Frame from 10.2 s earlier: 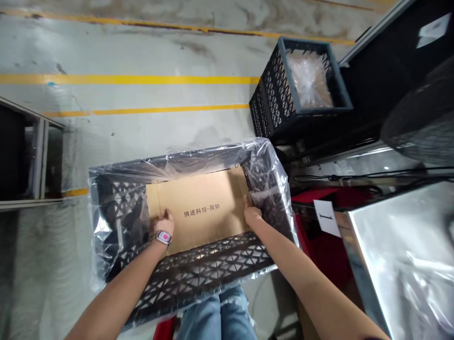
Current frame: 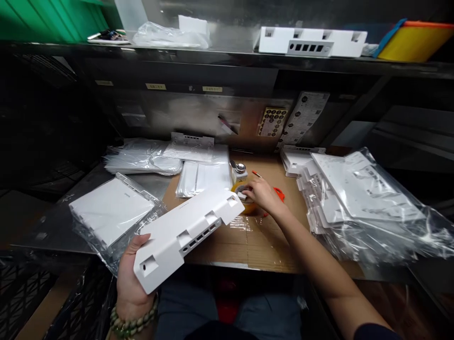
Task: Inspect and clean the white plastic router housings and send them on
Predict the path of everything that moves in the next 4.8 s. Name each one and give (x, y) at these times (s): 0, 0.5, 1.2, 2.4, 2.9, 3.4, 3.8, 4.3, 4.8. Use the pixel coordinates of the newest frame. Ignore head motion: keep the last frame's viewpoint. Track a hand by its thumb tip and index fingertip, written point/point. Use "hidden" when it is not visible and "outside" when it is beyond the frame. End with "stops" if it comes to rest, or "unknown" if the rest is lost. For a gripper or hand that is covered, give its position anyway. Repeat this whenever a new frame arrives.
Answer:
white plastic router housing: (188, 236) (175, 211) (183, 212) (206, 242) (212, 243) (214, 240) (215, 240) (228, 232) (233, 228)
small white wiping pad: (243, 194) (242, 164) (192, 220) (270, 218) (272, 223) (274, 224) (277, 221) (280, 218) (305, 240)
left hand: (154, 239)/(165, 223) (139, 219)/(147, 205) (147, 218)/(158, 205) (136, 233)/(173, 217) (142, 236)/(180, 217) (151, 226)/(180, 213) (182, 225)/(180, 218) (197, 246)/(202, 239) (177, 213)/(202, 201)
right hand: (243, 192)/(241, 190) (246, 166)/(243, 162) (196, 225)/(191, 216) (271, 215)/(268, 213) (274, 221)/(269, 219) (276, 221)/(272, 220) (281, 221)/(279, 219) (284, 216)/(272, 219) (315, 239)/(297, 229)

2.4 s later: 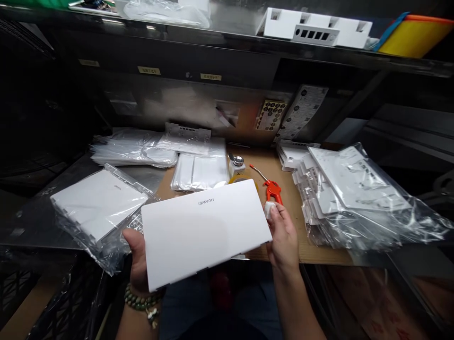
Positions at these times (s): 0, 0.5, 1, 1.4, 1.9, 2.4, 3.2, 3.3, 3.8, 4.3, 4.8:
white plastic router housing: (206, 233) (212, 234) (214, 231) (215, 231) (229, 223) (234, 218) (204, 211) (202, 210) (203, 207) (183, 220) (188, 232)
small white wiping pad: (270, 209) (273, 214) (275, 214) (278, 212) (282, 209) (307, 229) (192, 262) (194, 255) (185, 264) (253, 216) (269, 192)
left hand: (130, 225)/(170, 208) (137, 227)/(178, 209) (147, 218)/(177, 204) (180, 216)/(178, 210) (198, 237)/(203, 230) (175, 204)/(202, 192) (184, 200)/(202, 189) (184, 200)/(200, 188) (175, 202)/(193, 190) (131, 214)/(148, 197) (141, 218)/(149, 195)
right hand: (272, 206)/(267, 204) (275, 212)/(269, 211) (278, 212)/(272, 212) (282, 212)/(279, 210) (286, 207)/(272, 210) (317, 228)/(298, 219) (198, 263)/(191, 260) (199, 262)/(193, 257) (198, 261)/(192, 256) (258, 222)/(254, 217) (274, 197)/(271, 192)

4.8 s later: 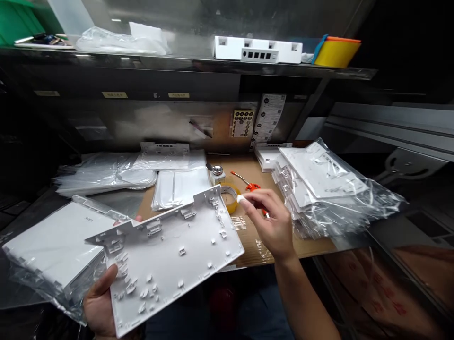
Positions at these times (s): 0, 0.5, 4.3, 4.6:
white plastic router housing: (169, 255) (180, 256) hidden outside
small white wiping pad: (240, 199) (232, 192) (226, 195) (226, 195)
red air blow gun: (253, 188) (253, 188) (198, 338) (228, 311)
left hand: (111, 251)/(120, 223) (128, 263)/(132, 234) unknown
right hand: (246, 203)/(243, 199) (237, 194)/(234, 193) outside outside/(193, 328)

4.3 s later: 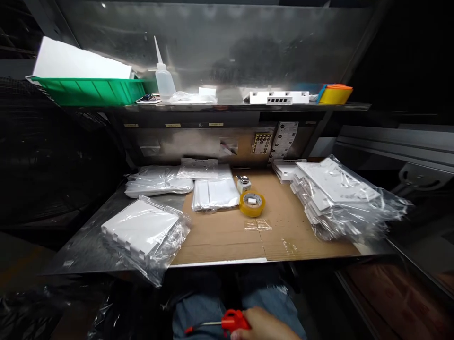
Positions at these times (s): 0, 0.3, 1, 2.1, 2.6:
white plastic router housing: hidden (211, 322) (316, 229) (268, 211) (256, 204)
red air blow gun: (234, 322) (259, 302) stops
right hand: (234, 338)/(237, 331) (276, 303)/(243, 286) (358, 243)/(344, 241) (293, 224)/(285, 221) (269, 225)/(267, 215)

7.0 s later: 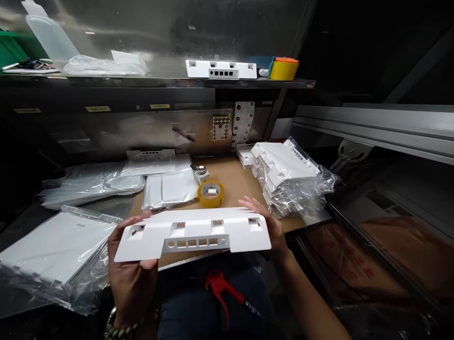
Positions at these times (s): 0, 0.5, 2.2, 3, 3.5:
white plastic router housing: (193, 234) (212, 235) (201, 240) (212, 241) (163, 249)
left hand: (159, 251)/(136, 219) (177, 267)/(146, 228) (129, 254)/(162, 231) (176, 265)/(172, 258) (121, 263)/(135, 242)
right hand: (250, 224)/(248, 205) (249, 228)/(246, 210) (256, 242)/(247, 229) (251, 231)/(251, 224) (215, 232)/(206, 220)

